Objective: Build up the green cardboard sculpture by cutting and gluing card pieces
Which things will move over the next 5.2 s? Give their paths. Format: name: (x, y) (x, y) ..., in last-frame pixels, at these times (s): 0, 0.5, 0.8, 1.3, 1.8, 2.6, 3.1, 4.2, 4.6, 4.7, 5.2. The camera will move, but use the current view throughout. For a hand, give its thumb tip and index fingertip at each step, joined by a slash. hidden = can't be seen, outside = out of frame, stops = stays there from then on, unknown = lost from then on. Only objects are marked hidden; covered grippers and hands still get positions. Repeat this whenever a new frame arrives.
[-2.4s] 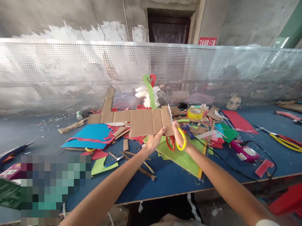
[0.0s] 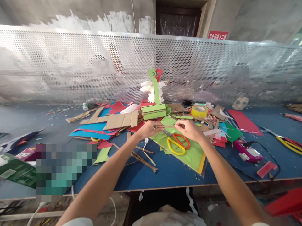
thin cardboard strip: (164, 126) (166, 127) (165, 130) (168, 127) (166, 125) (155, 118) (146, 110) (152, 116) stops
green cardboard sculpture: (154, 109) (154, 109) (154, 109) (154, 109) (154, 109) (154, 109) (154, 109) (156, 114) stops
left hand: (165, 130)/(164, 129) (167, 129)/(166, 132) (168, 130)/(167, 132) (165, 127)/(165, 129) (159, 123)/(159, 122) (154, 113)/(152, 111) (145, 114)/(147, 113) (148, 117)/(148, 117) (148, 117)/(148, 117) (149, 116)/(148, 117) (146, 116)/(148, 117)
right hand: (175, 126)/(174, 129) (173, 127)/(173, 130) (169, 129)/(169, 131) (172, 127)/(171, 128) (175, 129)/(173, 126) (165, 129)/(168, 130) (155, 101)/(158, 96) unknown

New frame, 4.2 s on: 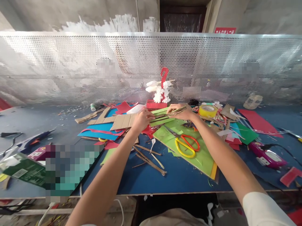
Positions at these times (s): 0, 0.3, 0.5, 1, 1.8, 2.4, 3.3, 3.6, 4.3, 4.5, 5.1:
scissors with yellow and orange handles: (182, 141) (182, 141) (182, 141) (182, 141) (182, 141) (182, 141) (182, 141) (182, 141) (182, 140) (187, 134) (177, 131)
thin cardboard strip: (159, 116) (159, 116) (159, 116) (158, 115) (154, 116) (153, 115) (154, 112) (155, 113) (162, 111) (162, 110) (167, 108)
left hand: (155, 117)/(154, 117) (155, 117)/(154, 117) (156, 116)/(155, 117) (153, 116)/(155, 117) (148, 117)/(146, 120) (149, 118)/(146, 120) (149, 117)/(148, 118) (151, 118)/(149, 119) (159, 117)/(156, 119) (160, 115)/(156, 118) (163, 114)/(161, 117)

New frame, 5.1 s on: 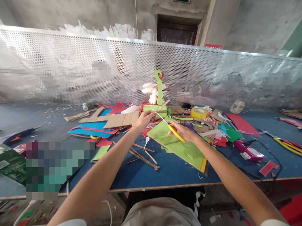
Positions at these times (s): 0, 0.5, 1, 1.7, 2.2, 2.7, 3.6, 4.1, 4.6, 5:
scissors with yellow and orange handles: (171, 128) (171, 128) (177, 133) (187, 142) stops
thin cardboard strip: (161, 107) (162, 108) (151, 123) (158, 117) (169, 122) (170, 121) (169, 122) (169, 121) stops
left hand: (158, 113)/(155, 115) (159, 114)/(156, 117) (146, 125)/(147, 126) (155, 123)/(155, 124) (166, 126)/(167, 127) (167, 128)/(167, 127) (171, 125)/(168, 126) (169, 124)/(168, 125) (167, 125)/(168, 125) (167, 125)/(167, 125)
right hand: (166, 134)/(166, 127) (165, 130)/(167, 130) (175, 135)/(176, 132) (181, 137)/(183, 134) (170, 120)/(171, 121) stops

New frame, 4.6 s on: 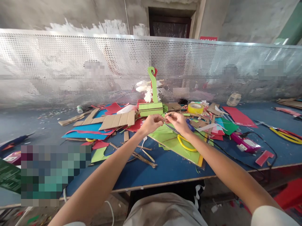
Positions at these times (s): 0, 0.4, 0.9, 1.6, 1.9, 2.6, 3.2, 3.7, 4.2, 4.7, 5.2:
thin cardboard strip: (164, 117) (164, 117) (165, 117) (165, 117) (165, 117) (164, 118) (164, 118) (159, 119) (144, 114) (145, 111) (148, 113)
left hand: (163, 123)/(164, 122) (163, 123)/(163, 122) (165, 122)/(164, 121) (164, 123)/(164, 121) (162, 124)/(165, 121) (164, 122)/(162, 122) (164, 122)/(161, 120) (161, 122)/(157, 123) (145, 116)/(142, 117) (143, 112)/(140, 112) (147, 115)/(142, 115)
right hand: (165, 117)/(165, 117) (164, 117)/(165, 117) (165, 115)/(165, 116) (166, 115)/(166, 116) (166, 115)/(166, 116) (167, 117)/(170, 116) (167, 116)/(167, 115) (162, 121)/(162, 117) (153, 98)/(156, 95) (157, 106)/(159, 105) (161, 111)/(164, 109)

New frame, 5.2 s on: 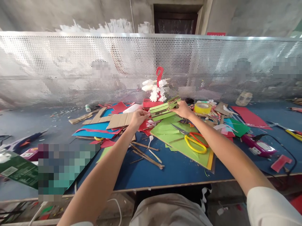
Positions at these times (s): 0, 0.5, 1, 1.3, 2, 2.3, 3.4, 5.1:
thin cardboard strip: (154, 113) (154, 113) (155, 113) (152, 113) (154, 113) (154, 121) (165, 131) (165, 131)
green cardboard sculpture: (163, 110) (162, 111) (161, 111) (161, 111) (161, 111) (162, 111) (166, 109) (171, 109)
small blue glue gun: hidden hidden hidden hidden hidden hidden (193, 122) (180, 114)
left hand: (153, 115)/(148, 115) (151, 114)/(148, 114) (151, 114)/(147, 113) (148, 112)/(144, 112) (151, 115)/(150, 115) (153, 121)/(151, 121) (160, 117)/(156, 106) (166, 119)/(162, 107)
right hand: (168, 111)/(170, 108) (166, 110)/(172, 110) (165, 111)/(169, 110) (165, 111)/(169, 110) (165, 112)/(169, 109) (167, 110)/(171, 110) (173, 107)/(174, 102) (179, 121)/(179, 119)

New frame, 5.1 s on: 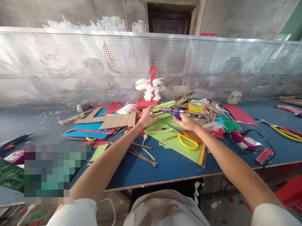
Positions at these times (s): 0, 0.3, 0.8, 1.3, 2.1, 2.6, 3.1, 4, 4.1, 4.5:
right hand: (172, 119)/(173, 118) (169, 119)/(171, 120) (167, 118)/(170, 118) (170, 115)/(172, 115) (172, 114)/(174, 114) (175, 112)/(176, 111) (171, 115)/(174, 116) (174, 113)/(177, 113) stops

